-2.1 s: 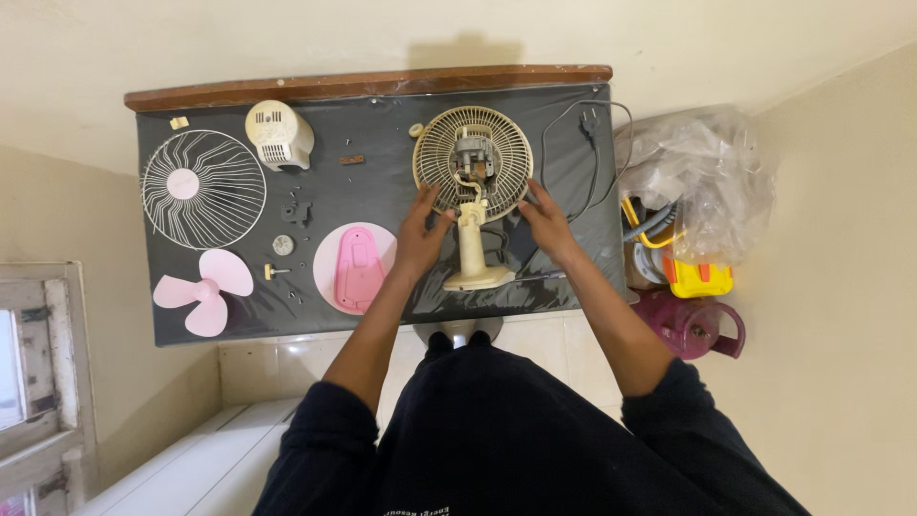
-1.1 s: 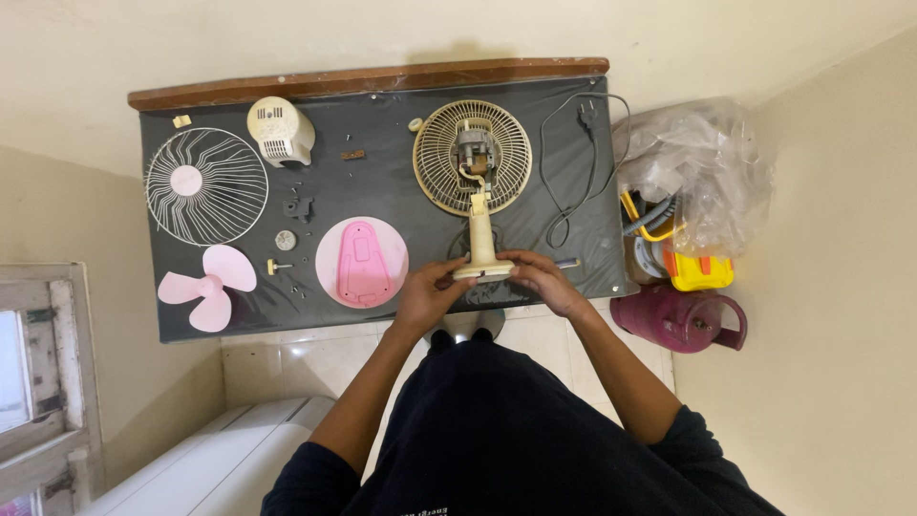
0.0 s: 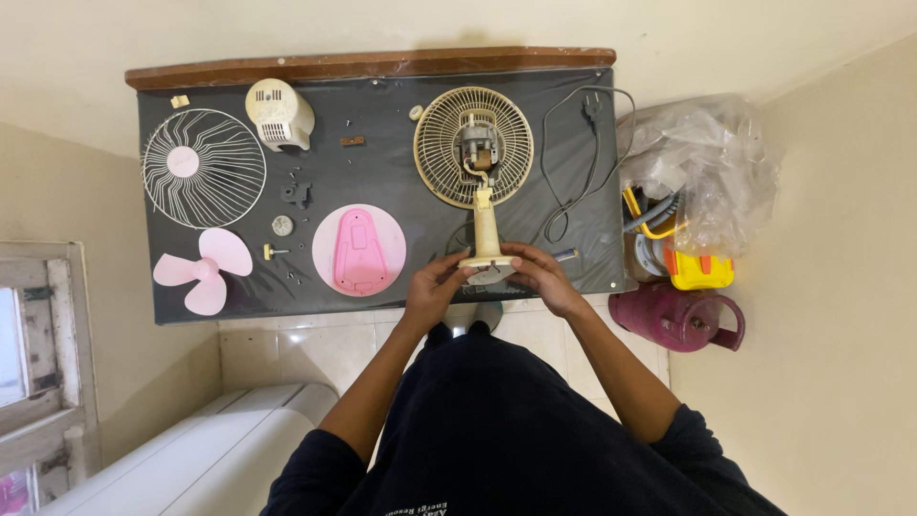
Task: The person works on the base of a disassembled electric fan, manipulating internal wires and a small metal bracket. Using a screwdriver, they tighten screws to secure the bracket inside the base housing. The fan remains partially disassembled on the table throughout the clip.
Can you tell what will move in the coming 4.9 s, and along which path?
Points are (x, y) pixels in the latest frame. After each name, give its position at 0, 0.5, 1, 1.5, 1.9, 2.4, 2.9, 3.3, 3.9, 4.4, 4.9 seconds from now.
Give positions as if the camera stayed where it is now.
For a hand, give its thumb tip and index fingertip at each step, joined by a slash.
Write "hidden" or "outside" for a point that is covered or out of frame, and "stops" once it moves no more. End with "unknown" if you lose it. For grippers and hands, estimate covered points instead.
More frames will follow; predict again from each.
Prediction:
left hand: (468, 271)/(468, 253) (471, 257)/(467, 252) (472, 226)/(469, 236) (467, 194)/(470, 227) (466, 189)/(473, 203) (464, 234)/(472, 216) (458, 218)/(454, 196) (457, 223)/(444, 196) (434, 207)/(450, 203) (471, 180)/(473, 171) (486, 175)/(483, 165)
right hand: (517, 258)/(502, 247) (522, 247)/(501, 248) (524, 226)/(506, 241) (522, 199)/(503, 218) (526, 189)/(505, 209) (527, 188)/(506, 210) (527, 189)/(506, 209) (525, 189)/(506, 210) (524, 191)/(507, 209) stops

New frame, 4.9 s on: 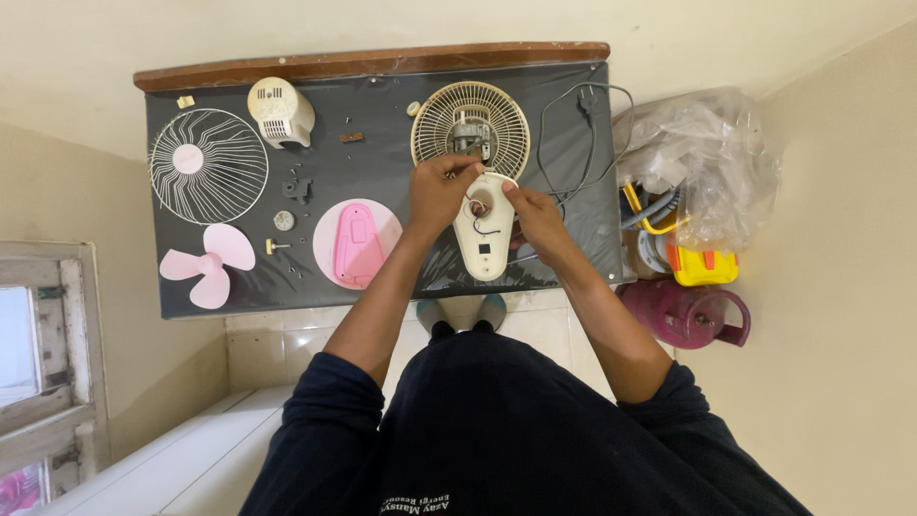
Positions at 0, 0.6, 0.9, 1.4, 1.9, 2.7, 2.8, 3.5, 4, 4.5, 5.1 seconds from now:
left hand: (478, 167)/(474, 157) (471, 196)/(475, 186) (478, 206)/(484, 201) (464, 196)/(455, 195) (471, 193)/(467, 190) (467, 202)/(450, 166) (469, 198)/(451, 166) (448, 200)/(459, 195) (450, 202)/(464, 197) (448, 204)/(460, 197) (444, 200)/(456, 194)
right hand: (509, 185)/(495, 202) (509, 183)/(496, 201) (508, 182)/(494, 199) (509, 181)/(494, 200) (509, 181)/(495, 200) (509, 183)/(494, 198) (510, 182)/(494, 197) (496, 221)/(507, 186) (484, 213)/(486, 202) (479, 215)/(478, 208) (489, 235)/(489, 230)

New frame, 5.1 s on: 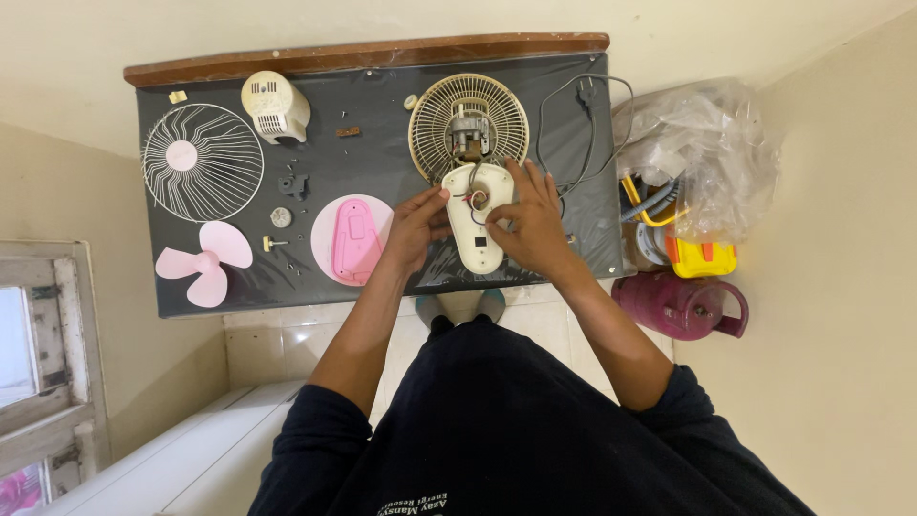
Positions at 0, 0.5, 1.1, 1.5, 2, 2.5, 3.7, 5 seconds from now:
right hand: (489, 228)/(490, 223) (485, 196)/(483, 191) (489, 205)/(473, 190) (484, 204)/(470, 197) (483, 206)/(472, 199) (477, 206)/(482, 197) (487, 195)/(482, 186) (496, 170)/(495, 168)

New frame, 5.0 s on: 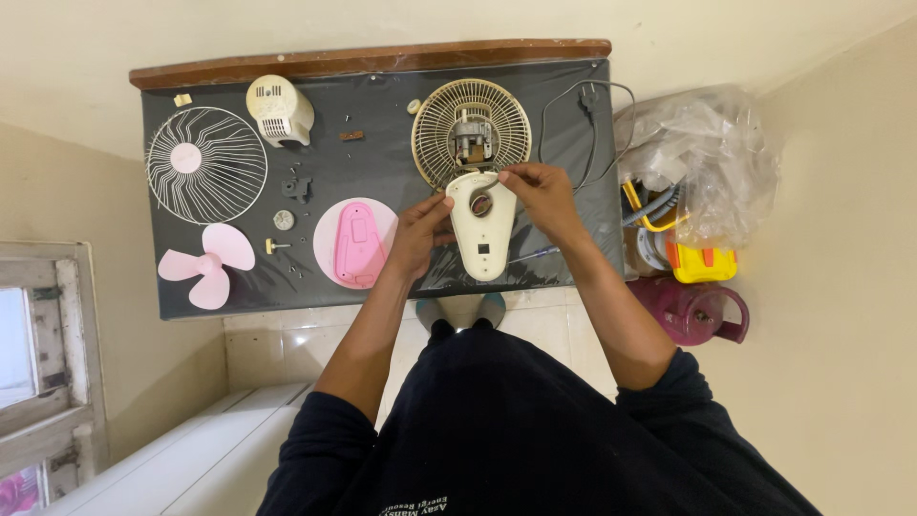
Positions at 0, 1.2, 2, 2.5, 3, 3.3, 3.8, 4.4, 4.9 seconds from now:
right hand: (502, 175)/(501, 174) (479, 184)/(485, 167) (476, 200)/(492, 168) (477, 205)/(500, 164) (515, 193)/(507, 190) (514, 180)/(504, 182) (516, 178)/(506, 181) (516, 185)/(505, 196) (513, 190)/(503, 201)

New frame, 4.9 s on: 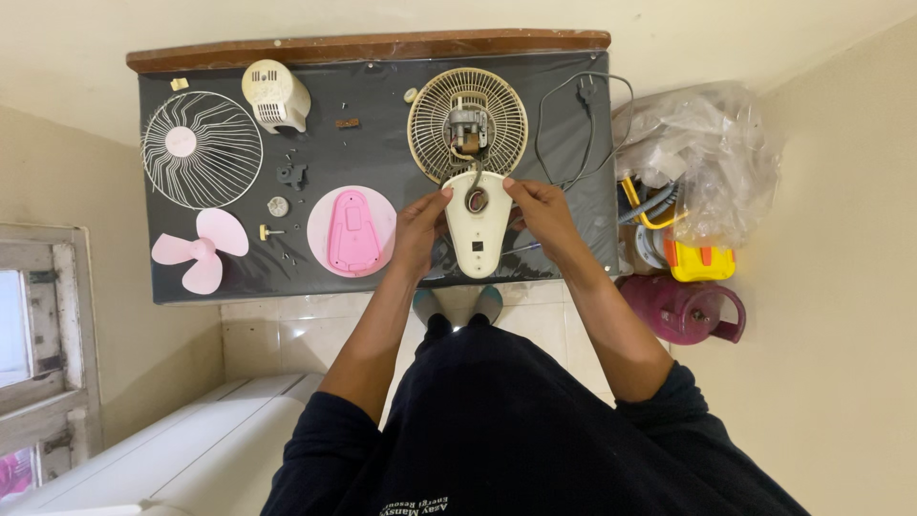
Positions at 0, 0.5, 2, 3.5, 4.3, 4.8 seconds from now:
left hand: (446, 193)/(456, 193) (445, 177)/(455, 176) (452, 196)/(462, 196) (439, 227)/(448, 217) (378, 265)/(376, 242) (318, 277)/(315, 255)
right hand: (509, 182)/(499, 193) (504, 152)/(496, 173) (512, 195)/(498, 206) (521, 212)/(504, 217) (481, 256)/(484, 242) (375, 268)/(378, 249)

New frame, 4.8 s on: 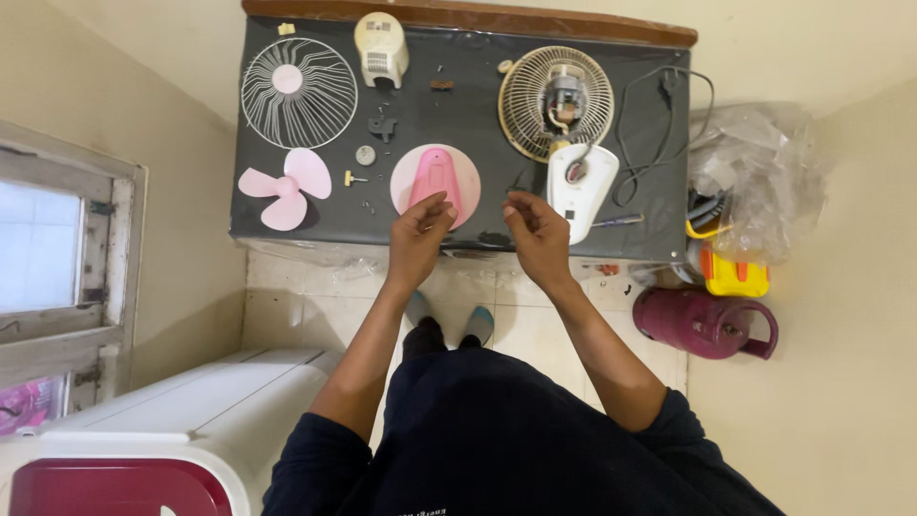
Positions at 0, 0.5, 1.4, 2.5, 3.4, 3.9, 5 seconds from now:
small rusty metal bracket: (441, 85) (441, 85) (441, 85) (441, 85) (443, 87) (443, 91) (500, 176)
left hand: (450, 214)/(446, 194) (378, 167)/(374, 149) (375, 147)/(369, 133) (394, 100)/(389, 83) (417, 60)/(415, 47) (414, 57)/(414, 52) (487, 155)/(495, 158)
right hand: (510, 212)/(511, 196) (437, 162)/(444, 152) (425, 141)/(430, 132) (436, 99)/(437, 92) (433, 56)/(436, 42) (431, 58)/(433, 49) (510, 164)/(510, 155)

